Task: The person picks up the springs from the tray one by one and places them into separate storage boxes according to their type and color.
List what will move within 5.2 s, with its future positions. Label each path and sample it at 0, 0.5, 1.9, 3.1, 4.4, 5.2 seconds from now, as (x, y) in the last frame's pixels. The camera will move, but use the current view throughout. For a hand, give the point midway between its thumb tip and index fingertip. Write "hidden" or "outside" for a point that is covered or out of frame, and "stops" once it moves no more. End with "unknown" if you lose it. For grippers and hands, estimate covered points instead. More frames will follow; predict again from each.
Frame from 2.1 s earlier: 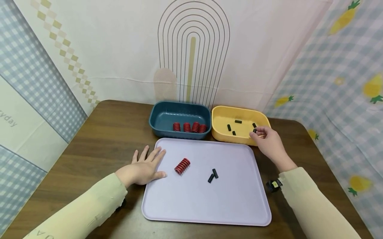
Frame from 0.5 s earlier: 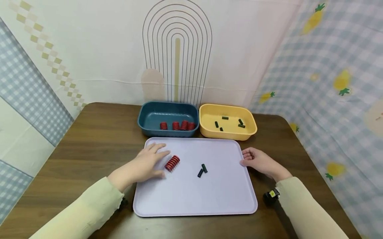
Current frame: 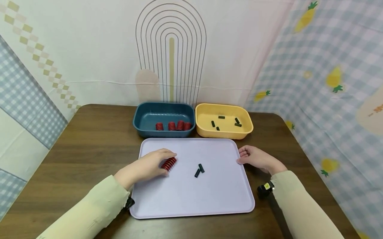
large red spring: (169, 164) (169, 165) (144, 121) (148, 123) (154, 126) (154, 126)
left hand: (174, 164) (175, 166) (148, 119) (153, 122) (201, 169) (200, 172)

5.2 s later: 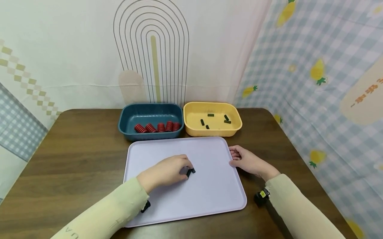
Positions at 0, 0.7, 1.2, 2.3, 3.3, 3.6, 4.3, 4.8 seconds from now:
small dark green spring: (189, 173) (188, 172) (186, 161) (193, 126) (195, 122) stops
left hand: (191, 173) (191, 172) (188, 162) (196, 126) (195, 124) (195, 138) (195, 168) (195, 170)

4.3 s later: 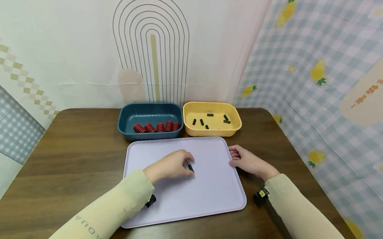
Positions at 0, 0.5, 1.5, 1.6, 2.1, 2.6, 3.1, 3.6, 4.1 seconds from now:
small dark green spring: (191, 168) (191, 168) (189, 166) (189, 165) (190, 160) (190, 156) (194, 134) (193, 122) (192, 121)
left hand: (194, 168) (195, 170) (193, 169) (193, 168) (193, 162) (193, 158) (198, 135) (197, 123) (197, 122)

